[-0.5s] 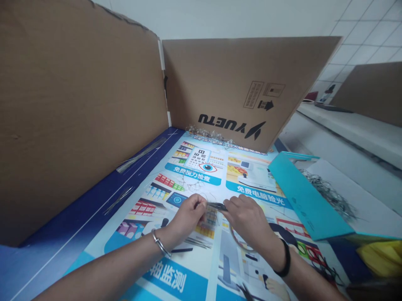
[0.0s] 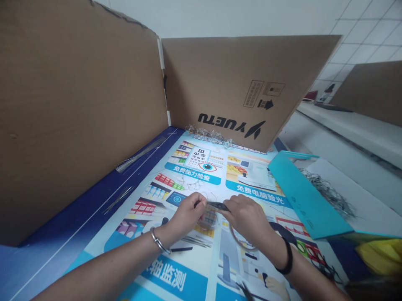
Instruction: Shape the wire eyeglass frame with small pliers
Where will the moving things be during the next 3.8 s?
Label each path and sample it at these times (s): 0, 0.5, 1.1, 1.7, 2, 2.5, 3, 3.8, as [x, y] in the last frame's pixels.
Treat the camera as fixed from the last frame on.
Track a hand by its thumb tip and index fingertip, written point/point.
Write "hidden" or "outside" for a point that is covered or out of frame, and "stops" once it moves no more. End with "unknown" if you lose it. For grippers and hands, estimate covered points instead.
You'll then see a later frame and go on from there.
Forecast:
small yellow-handled pliers: [222, 207] [223, 206] [223, 207] [225, 207] [224, 207] [225, 207] [217, 217] [216, 216]
left hand: [206, 204]/[205, 208] [206, 204]/[205, 209] [206, 205]/[205, 210] [208, 203]/[208, 210] [208, 202]/[208, 210] [206, 197]/[202, 203] [200, 192]/[196, 200] [203, 196]/[201, 203]
right hand: [221, 210]/[228, 212] [224, 210]/[228, 210] [222, 212]/[229, 213] [220, 210]/[230, 216] [221, 209]/[230, 216] [219, 209]/[229, 214] [209, 222]/[220, 220] [212, 220]/[219, 219]

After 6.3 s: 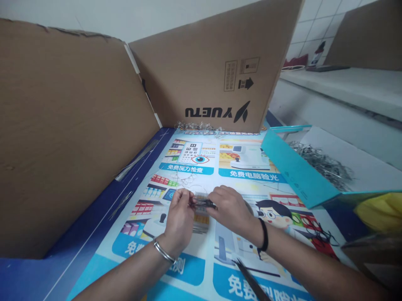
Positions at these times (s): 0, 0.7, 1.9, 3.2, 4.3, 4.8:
small yellow-handled pliers: [209, 204] [213, 198] [243, 172] [232, 173] outside [297, 237]
thin wire eyeglass frame: [200, 201] [200, 201] [211, 206] [195, 204] [188, 199] [197, 207]
large red-handled scissors: [256, 287] [256, 287] [256, 287] [256, 287] outside [308, 245]
left hand: [190, 190]/[189, 197] [191, 190]/[188, 194] [196, 194]/[194, 198] [185, 187]/[183, 191] [181, 185]/[179, 187] [189, 189]/[186, 189]
right hand: [209, 205]/[212, 204] [212, 198]/[216, 200] [251, 157]/[239, 163] [234, 162]/[223, 169] outside/[279, 296] [297, 241]/[297, 235]

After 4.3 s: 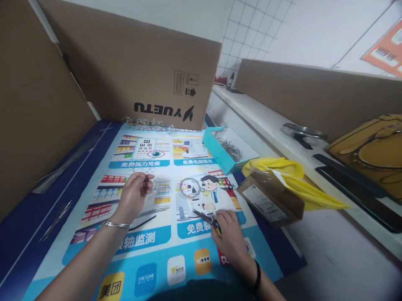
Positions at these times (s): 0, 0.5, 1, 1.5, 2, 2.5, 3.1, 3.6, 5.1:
small yellow-handled pliers: [214, 223] [221, 191] [181, 173] [170, 175] [171, 176] stops
thin wire eyeglass frame: [155, 186] [164, 188] [161, 191] [158, 188] [154, 186] [153, 186] [154, 187] [155, 187] [158, 187]
large red-handled scissors: [221, 244] [228, 196] [222, 187] stops
left hand: [148, 176]/[145, 178] [157, 176]/[154, 177] [153, 181]/[151, 184] [151, 182]/[149, 187] [147, 177]/[145, 182] [148, 177]/[146, 181] [149, 179]/[146, 183] [151, 181]/[148, 182] [156, 183]/[156, 186]
right hand: [216, 224]/[213, 221] [221, 193]/[221, 190] [179, 178]/[177, 174] [169, 181]/[167, 178] [169, 180]/[170, 180] [168, 181]/[172, 183] stops

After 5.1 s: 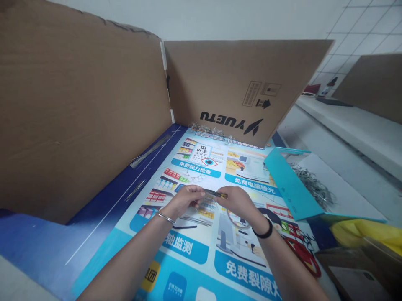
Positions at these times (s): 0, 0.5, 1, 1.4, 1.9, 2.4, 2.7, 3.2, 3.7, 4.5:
left hand: [206, 194]/[204, 196] [205, 193]/[201, 195] [202, 188]/[200, 192] [201, 187]/[199, 192] [199, 188]/[202, 186] [195, 187]/[199, 185] [194, 189]/[198, 187] [201, 191]/[202, 193] [201, 186]/[199, 191] [201, 190]/[201, 192]
right hand: [216, 197]/[218, 200] [217, 196]/[219, 200] [212, 195]/[216, 200] [211, 194]/[212, 198] [212, 194]/[212, 199] [211, 194]/[210, 200] [210, 195]/[211, 202] [211, 196]/[211, 200] [210, 195]/[214, 203] [216, 204]/[215, 203]

